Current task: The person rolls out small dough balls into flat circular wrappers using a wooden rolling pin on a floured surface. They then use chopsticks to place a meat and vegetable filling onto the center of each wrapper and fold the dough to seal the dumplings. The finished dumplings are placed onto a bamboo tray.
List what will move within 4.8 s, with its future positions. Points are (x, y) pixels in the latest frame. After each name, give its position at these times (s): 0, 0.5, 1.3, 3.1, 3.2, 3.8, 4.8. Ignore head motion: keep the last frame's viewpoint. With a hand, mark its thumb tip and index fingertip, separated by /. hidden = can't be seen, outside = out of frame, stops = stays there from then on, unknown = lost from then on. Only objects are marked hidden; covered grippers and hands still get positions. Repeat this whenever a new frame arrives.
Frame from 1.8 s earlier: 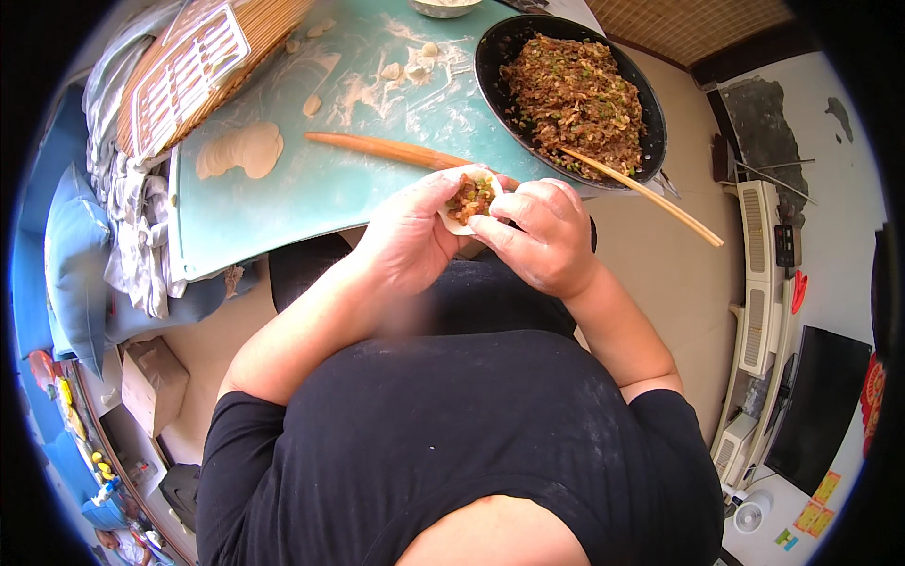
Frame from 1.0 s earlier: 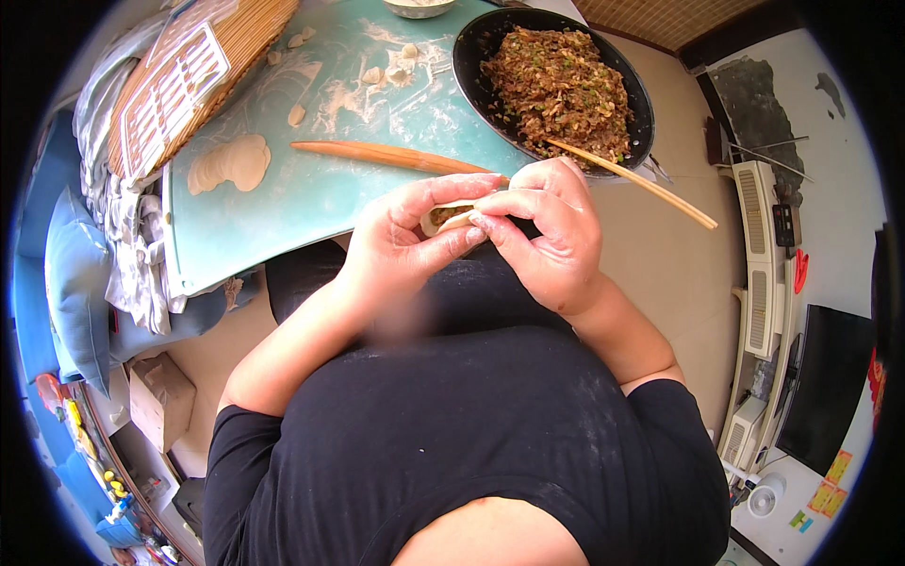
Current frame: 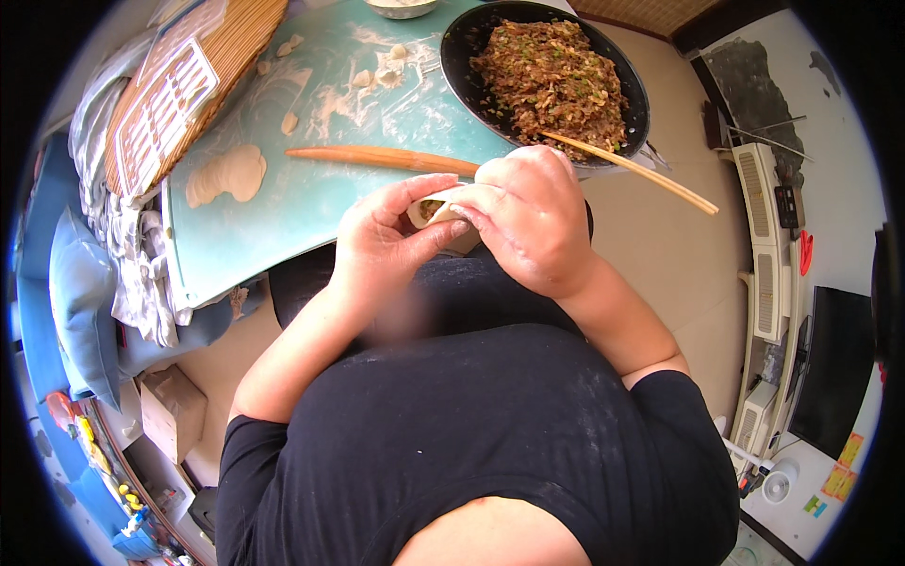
dumpling wrapper with filling: (436, 209) (440, 196) (427, 183) (426, 196) (426, 196) (430, 209) (446, 166)
left hand: (452, 227)/(446, 182) (448, 222)/(442, 170) (434, 213)/(420, 159) (444, 218)/(431, 171) (445, 218)/(431, 171) (450, 226)/(442, 182) (423, 183)/(422, 164)
right hand: (473, 209)/(467, 195) (485, 199)/(477, 187) (464, 195)/(465, 180) (456, 198)/(452, 171) (457, 196)/(453, 172) (457, 206)/(448, 183) (471, 177)/(476, 159)

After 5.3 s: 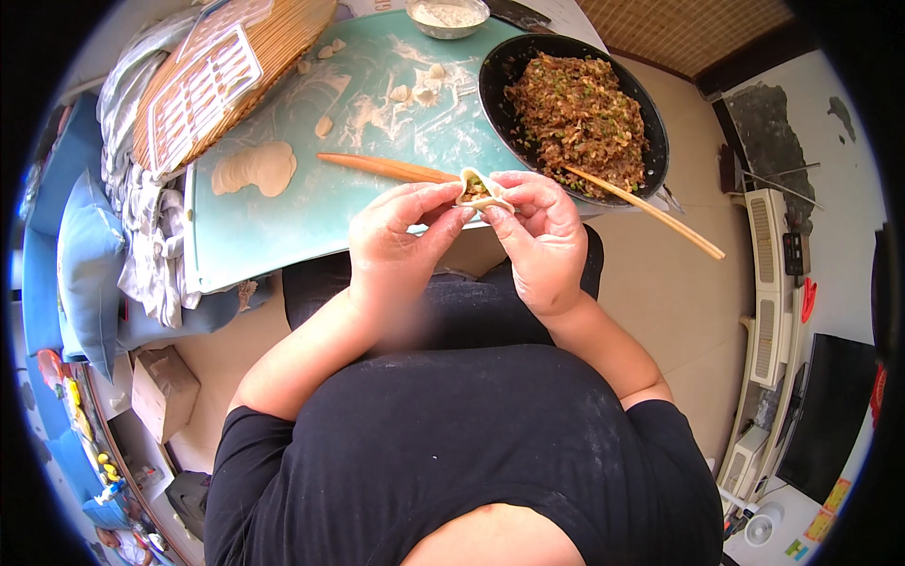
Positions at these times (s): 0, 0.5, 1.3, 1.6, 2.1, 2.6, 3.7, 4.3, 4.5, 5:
dumpling wrapper with filling: (479, 191) (477, 197) (478, 203) (476, 203) (477, 207) (479, 211) stops
left hand: (461, 213)/(456, 188) (455, 211)/(449, 200) (452, 212)/(454, 195) (458, 214)/(455, 198) (463, 212)/(461, 194) (458, 220)/(461, 202) (472, 232)/(452, 194) (462, 227)/(458, 214) (462, 227)/(455, 215) (465, 230)/(445, 217)

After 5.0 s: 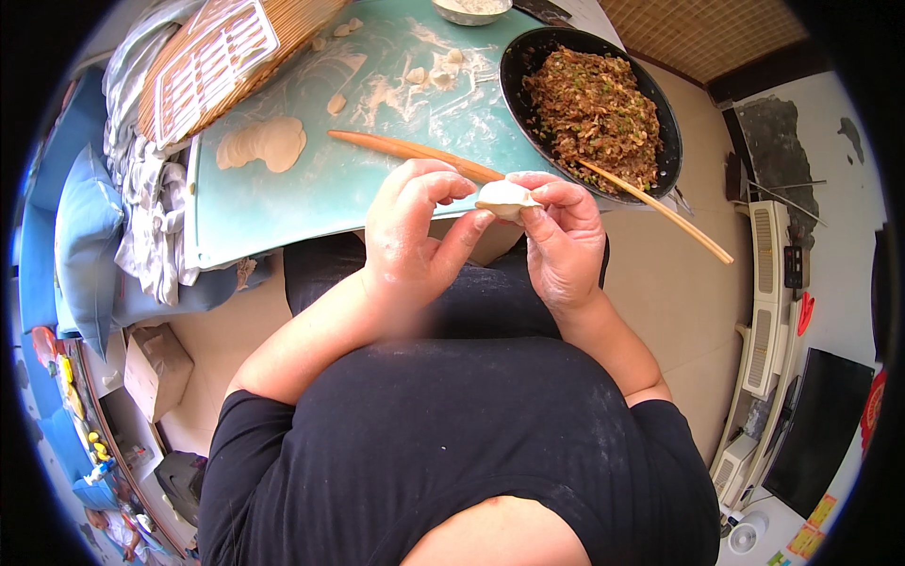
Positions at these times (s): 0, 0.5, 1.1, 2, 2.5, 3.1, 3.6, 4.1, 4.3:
dumpling wrapper with filling: (505, 198) (500, 196) (482, 204) (467, 190) (465, 193) (210, 74) (215, 91) stops
left hand: (483, 214)/(465, 199) (494, 209)/(481, 163) (481, 210)/(491, 185) (469, 201)/(470, 167) (474, 208)/(468, 164) (218, 79)/(211, 69) (222, 91)/(215, 87) (249, 98)/(249, 94) (275, 141)/(266, 136)
right hand: (524, 210)/(533, 199) (520, 206)/(529, 190) (502, 201)/(515, 205) (497, 198)/(506, 213) (494, 207)/(499, 211) (521, 204)/(511, 216) (526, 205)/(513, 221) (543, 205)/(530, 221) (568, 211)/(554, 224)

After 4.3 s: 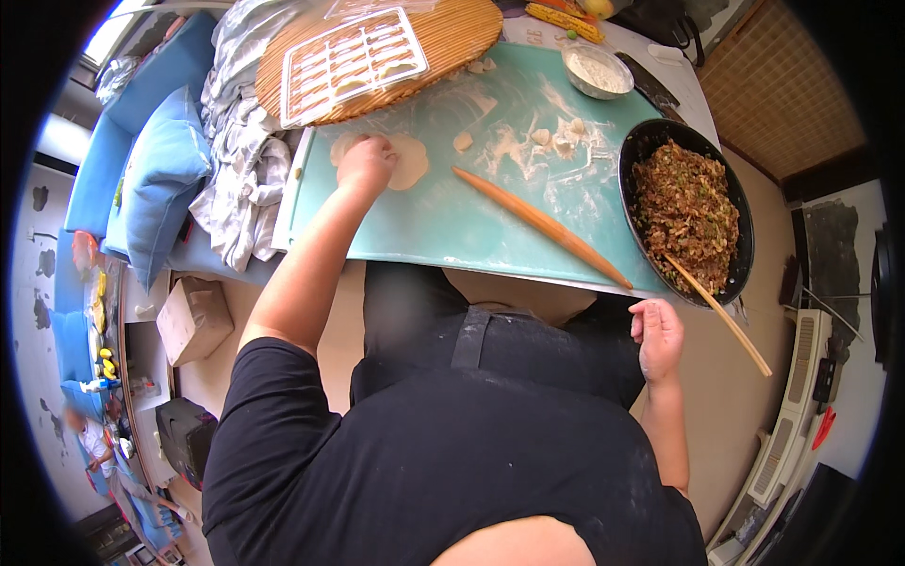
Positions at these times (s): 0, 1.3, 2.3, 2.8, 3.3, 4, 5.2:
round dough wrapper: (406, 161) (435, 176) (596, 270) (595, 260) (605, 241) (638, 231) (646, 241)
pair of wooden chopsticks: (721, 314) (738, 290) (729, 301) (735, 294) (739, 283) (690, 336) (759, 314)
left hand: (395, 155)/(387, 147) (425, 173)/(424, 168) (599, 274)/(609, 253) (600, 255)/(610, 238) (605, 224)/(622, 224) (620, 191)/(656, 215) (640, 205)/(669, 228)
right hand: (649, 304)/(634, 311) (722, 267)/(719, 266) (712, 277)/(701, 273) (732, 276)/(715, 270) (742, 270)/(728, 264) (670, 341)/(681, 327) (774, 318)/(760, 305)

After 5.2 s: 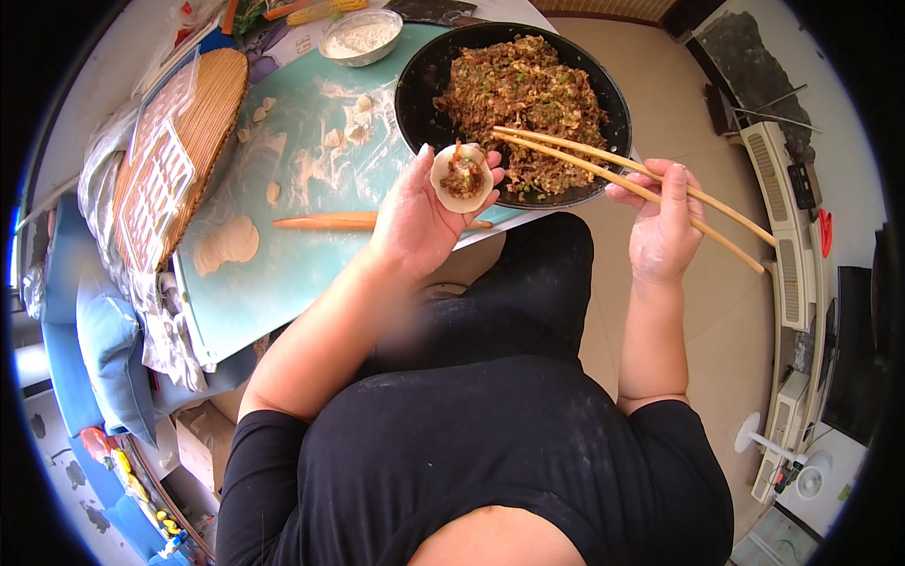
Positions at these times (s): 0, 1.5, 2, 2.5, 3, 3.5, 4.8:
round dough wrapper: (461, 177) (460, 183) (458, 184) (457, 185) (457, 188) (457, 189) (454, 198)
pair of wooden chopsticks: (636, 180) (607, 189) (604, 189) (607, 192) (614, 191) (610, 202) (615, 230)
left hand: (426, 148)/(479, 147) (414, 148)/(475, 146) (411, 148)/(475, 147) (411, 148)/(476, 146) (413, 152)/(478, 151) stops
right hand: (671, 168)/(644, 162) (682, 192)/(641, 182) (680, 191)/(640, 181) (683, 195)/(646, 186) (692, 201)/(652, 189) (692, 207)/(650, 197) (687, 231)/(641, 217)

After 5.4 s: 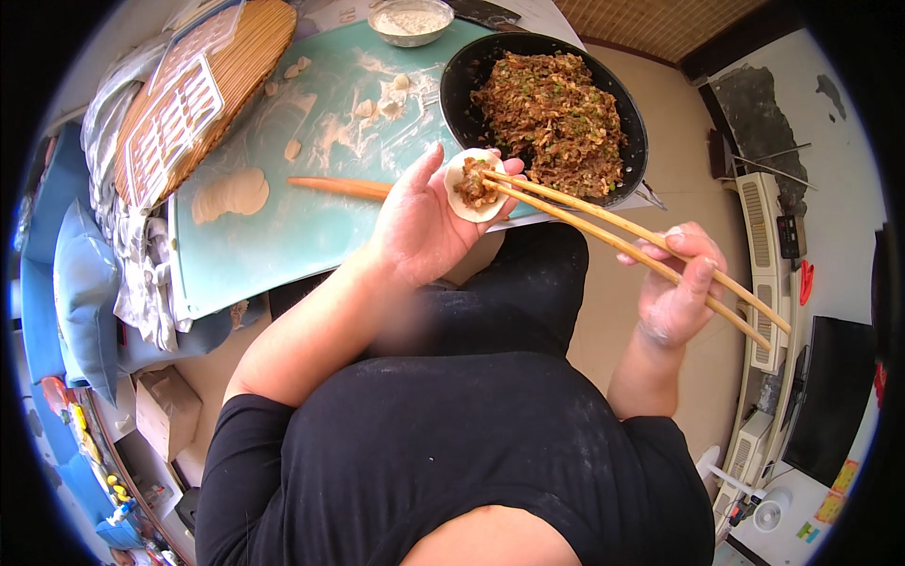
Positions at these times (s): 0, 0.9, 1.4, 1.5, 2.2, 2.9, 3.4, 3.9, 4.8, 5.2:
round dough wrapper: (477, 185) (451, 201) (446, 211) (443, 208) (438, 213) (429, 217) (427, 216) (451, 230) (437, 243) (433, 256)
pair of wooden chopsticks: (639, 243) (614, 222) (586, 205) (591, 203) (579, 195) (614, 174) (613, 205) (596, 198) stops
left hand: (435, 142)/(500, 150) (406, 158)/(474, 164) (401, 167)/(470, 173) (398, 167)/(465, 172) (393, 173)/(458, 178) (392, 180)/(449, 186) (395, 186)/(446, 191) (416, 189)/(480, 198) (443, 227)/(467, 221) (461, 292)/(458, 224)
right hand: (712, 268)/(669, 242) (703, 219)/(657, 211) (668, 187)/(625, 189) (671, 188)/(630, 191) (654, 167)/(613, 176) (683, 174)/(648, 172) (606, 191)/(604, 211) (471, 270)/(461, 248) (458, 269)/(455, 261) (459, 262)/(461, 255)

